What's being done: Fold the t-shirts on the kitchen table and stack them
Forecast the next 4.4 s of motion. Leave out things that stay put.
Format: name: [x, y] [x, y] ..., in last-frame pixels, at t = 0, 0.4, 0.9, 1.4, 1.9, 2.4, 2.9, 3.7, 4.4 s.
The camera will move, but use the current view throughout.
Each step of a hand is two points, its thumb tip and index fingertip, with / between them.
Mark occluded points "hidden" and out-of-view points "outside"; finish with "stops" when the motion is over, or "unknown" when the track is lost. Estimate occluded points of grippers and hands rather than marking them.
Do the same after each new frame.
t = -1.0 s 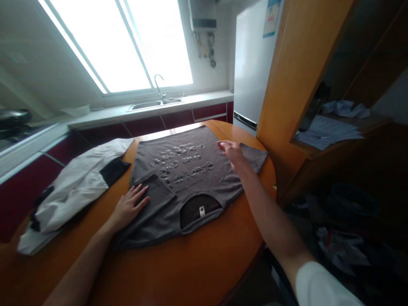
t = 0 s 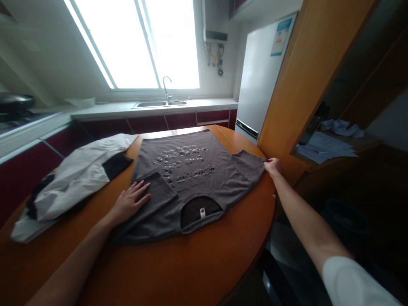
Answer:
left hand: [147, 194]/[148, 184] [149, 194]/[150, 184] [149, 195]/[150, 185] [160, 189]/[161, 179] [211, 184]/[217, 183] [207, 181]/[211, 180] [208, 159]/[207, 160] [226, 164]/[227, 158] [172, 165]/[170, 158]

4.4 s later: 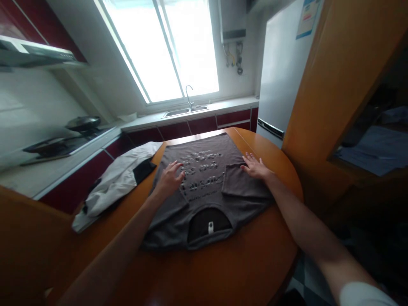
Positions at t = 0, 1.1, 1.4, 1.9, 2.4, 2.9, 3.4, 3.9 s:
left hand: [185, 172]/[185, 165] [185, 209]/[185, 192] [194, 216]/[195, 195] [195, 219]/[197, 199] [195, 220]/[198, 201] [185, 207]/[189, 194] [166, 198]/[162, 190] [193, 217]/[195, 198]
right hand: [240, 166]/[241, 157] [229, 165]/[234, 157] [223, 181]/[227, 171] [224, 183]/[228, 172] [223, 179]/[227, 169] [227, 175]/[232, 166] [245, 169]/[256, 162] [228, 178]/[233, 169]

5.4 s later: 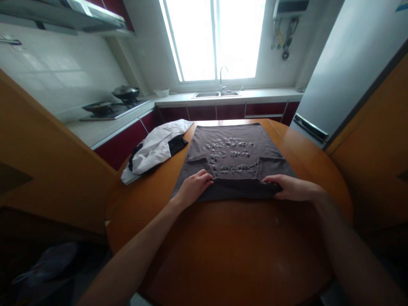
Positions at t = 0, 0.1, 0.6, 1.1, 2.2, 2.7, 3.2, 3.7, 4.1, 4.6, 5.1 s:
dark gray t-shirt: [233, 162] [233, 162] [232, 162] [235, 162] [238, 200] [236, 176] [233, 166] stops
left hand: [213, 182]/[213, 182] [213, 182]/[214, 182] [180, 209]/[184, 195] [175, 206]/[183, 199] [132, 263]/[149, 258] [168, 177]/[169, 174] [179, 165]/[179, 164] [183, 166]/[181, 165] [182, 162]/[180, 162] [220, 176]/[221, 163] [225, 176]/[224, 167]
right hand: [275, 197]/[260, 185] [276, 193]/[265, 186] [293, 191]/[290, 185] [302, 194]/[298, 191] [354, 258]/[338, 248] [304, 170]/[299, 168] [288, 160]/[287, 160] [281, 161]/[282, 161] [281, 158]/[281, 159] [244, 168]/[245, 159] [241, 168]/[246, 159]

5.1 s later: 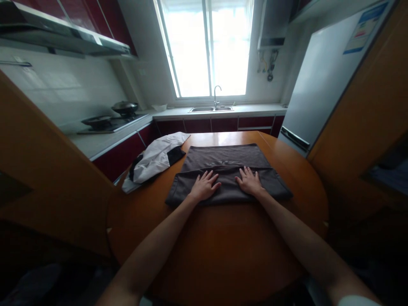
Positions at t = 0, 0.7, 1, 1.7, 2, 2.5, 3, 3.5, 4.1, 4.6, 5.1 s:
left hand: [221, 183]/[219, 174] [177, 173]/[177, 176] [181, 173]/[179, 175] [191, 170]/[190, 165] [203, 178]/[200, 171] [208, 179]/[206, 170] [223, 190]/[224, 177] [224, 192]/[224, 180] [225, 192]/[224, 180] [225, 192]/[225, 180] [189, 196]/[202, 186]
right hand: [235, 175]/[239, 167] [260, 168]/[265, 164] [274, 168]/[275, 169] [262, 165]/[263, 160] [256, 169]/[261, 164] [253, 168]/[255, 162] [230, 183]/[230, 173] [230, 186]/[230, 175] [233, 182]/[235, 172] [236, 181]/[239, 173] [260, 184]/[255, 177]

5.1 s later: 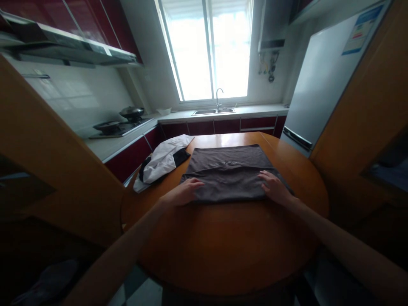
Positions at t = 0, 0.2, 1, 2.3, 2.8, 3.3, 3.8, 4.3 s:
dark gray t-shirt: [230, 173] [230, 173] [230, 178] [230, 201] [227, 195] [228, 195] [227, 199] [227, 199]
left hand: [195, 194]/[207, 185] [177, 206]/[189, 195] [174, 207]/[182, 205] [163, 182]/[166, 180] [179, 177]/[180, 177] [183, 178]/[182, 179] [232, 185]/[229, 176] [232, 187]/[229, 178]
right hand: [262, 183]/[257, 176] [280, 194]/[273, 188] [292, 200]/[287, 198] [285, 165]/[282, 166] [269, 168]/[268, 168] [267, 168]/[267, 169] [233, 179]/[234, 170] [253, 175]/[259, 167]

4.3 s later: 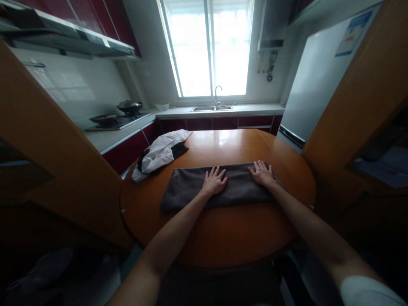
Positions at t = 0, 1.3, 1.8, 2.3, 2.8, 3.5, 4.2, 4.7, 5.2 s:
left hand: [228, 179]/[225, 170] [193, 166]/[188, 161] [219, 177]/[215, 169] [223, 178]/[219, 171] [226, 180]/[223, 170] [245, 197]/[243, 182] [249, 209]/[254, 192] stops
right hand: [248, 168]/[254, 161] [252, 162]/[257, 158] [244, 168]/[251, 163] [233, 175]/[236, 168] [229, 177]/[230, 169] [255, 162]/[253, 157] [262, 163]/[260, 159] [266, 172]/[270, 173] [265, 171]/[265, 173]

